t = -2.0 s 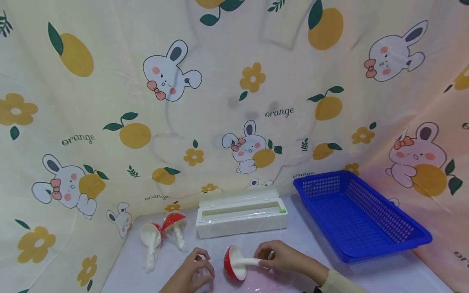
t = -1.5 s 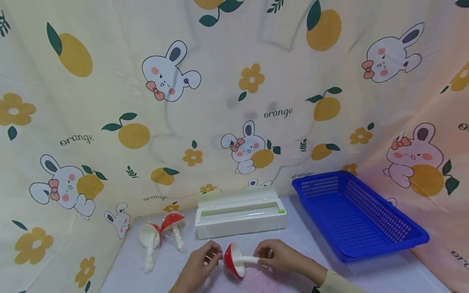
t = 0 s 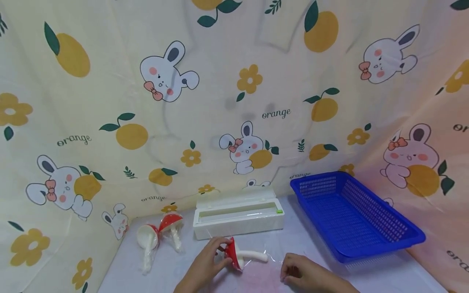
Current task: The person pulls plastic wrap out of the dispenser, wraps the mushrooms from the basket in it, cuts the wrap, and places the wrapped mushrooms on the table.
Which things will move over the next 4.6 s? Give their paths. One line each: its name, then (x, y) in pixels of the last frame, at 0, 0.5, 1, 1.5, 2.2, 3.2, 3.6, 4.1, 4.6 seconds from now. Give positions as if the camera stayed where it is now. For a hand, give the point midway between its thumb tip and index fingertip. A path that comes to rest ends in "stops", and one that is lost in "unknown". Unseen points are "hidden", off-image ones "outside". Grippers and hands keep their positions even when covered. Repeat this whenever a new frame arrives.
red-capped toy mushroom: (237, 255) (238, 254) (238, 253) (236, 250) (237, 245) (238, 232) (238, 224) (233, 204) (231, 191)
clear plastic wrap sheet: (249, 256) (248, 250) (248, 247) (247, 244) (247, 240) (249, 227) (249, 221) (245, 203) (243, 194)
left hand: (237, 252) (238, 250) (237, 249) (236, 245) (234, 244) (237, 232) (237, 225) (231, 208) (228, 195)
right hand: (287, 279) (273, 245) (265, 238) (260, 253) (260, 247) (259, 238) (260, 225) (258, 205) (254, 190)

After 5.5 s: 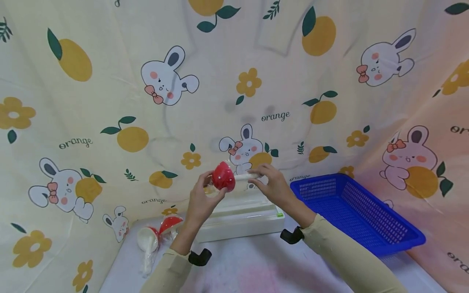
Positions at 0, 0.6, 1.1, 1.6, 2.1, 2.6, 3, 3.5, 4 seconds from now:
red-capped toy mushroom: (229, 177) (228, 171) (230, 188) (234, 213) (238, 244) (240, 259) (240, 261) (239, 254) (237, 248)
clear plastic wrap sheet: (240, 183) (241, 179) (242, 193) (245, 212) (246, 234) (245, 243) (246, 248) (247, 247) (247, 244)
left hand: (225, 182) (225, 176) (227, 193) (231, 217) (236, 245) (237, 260) (238, 260) (236, 251) (234, 246)
right hand: (253, 177) (254, 172) (257, 186) (262, 211) (264, 245) (265, 261) (264, 263) (260, 257) (259, 250)

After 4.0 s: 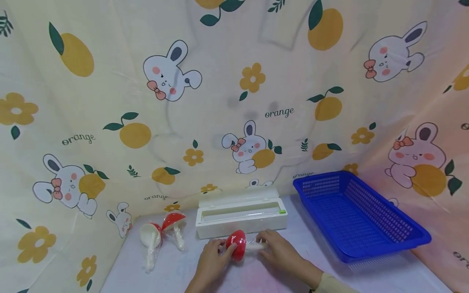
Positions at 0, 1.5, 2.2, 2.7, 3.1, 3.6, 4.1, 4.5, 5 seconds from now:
red-capped toy mushroom: (240, 245) (236, 221) (235, 209) (231, 197) (232, 189) (231, 184) (231, 200) (232, 221) (238, 243)
clear plastic wrap sheet: (250, 241) (246, 219) (245, 208) (242, 196) (243, 189) (243, 185) (243, 200) (243, 218) (247, 237)
left hand: (236, 243) (232, 221) (230, 208) (228, 198) (227, 191) (227, 187) (226, 202) (228, 223) (233, 245)
right hand: (262, 247) (260, 219) (260, 208) (258, 193) (259, 185) (259, 181) (260, 196) (262, 218) (265, 244)

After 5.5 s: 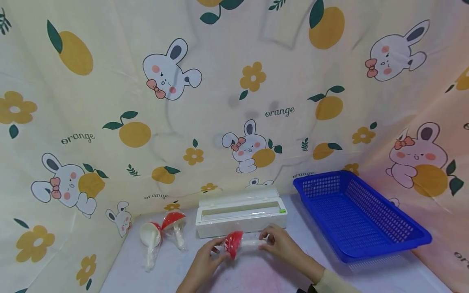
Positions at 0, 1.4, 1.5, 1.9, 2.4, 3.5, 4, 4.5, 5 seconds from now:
left hand: (233, 247) (235, 239) (236, 236) (244, 225) (255, 212) (279, 208) (284, 209) stops
right hand: (264, 243) (274, 231) (278, 228) (285, 215) (282, 208) stops

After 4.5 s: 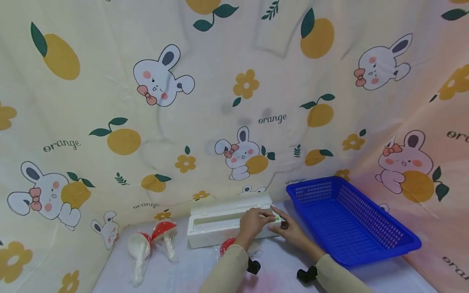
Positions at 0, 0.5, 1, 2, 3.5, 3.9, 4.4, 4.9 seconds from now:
green sliding cutter: (277, 218) (275, 219) (270, 218) (255, 221) (200, 229) (193, 230) (191, 228) hidden
left hand: (278, 217) (277, 218) (272, 220) (257, 222) (204, 229) (197, 231) (198, 229) (208, 232)

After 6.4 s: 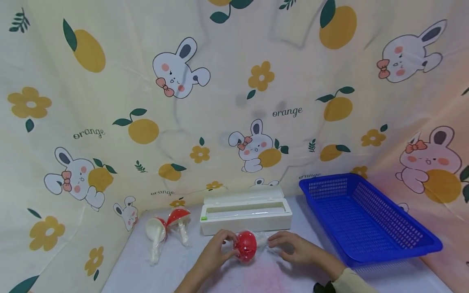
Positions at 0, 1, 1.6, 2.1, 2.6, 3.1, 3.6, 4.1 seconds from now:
red-capped toy mushroom: (248, 245) (244, 246) (245, 239) (245, 241) (241, 240) (243, 234) stops
clear plastic wrap sheet: (253, 243) (249, 245) (249, 240) (249, 241) (247, 240) stops
left hand: (243, 246) (238, 238) (238, 232) (239, 236) (233, 232) (237, 230) (233, 231) (235, 227)
right hand: (278, 246) (262, 244) (264, 237) (263, 236) (262, 236) (263, 234) (259, 239) (258, 239)

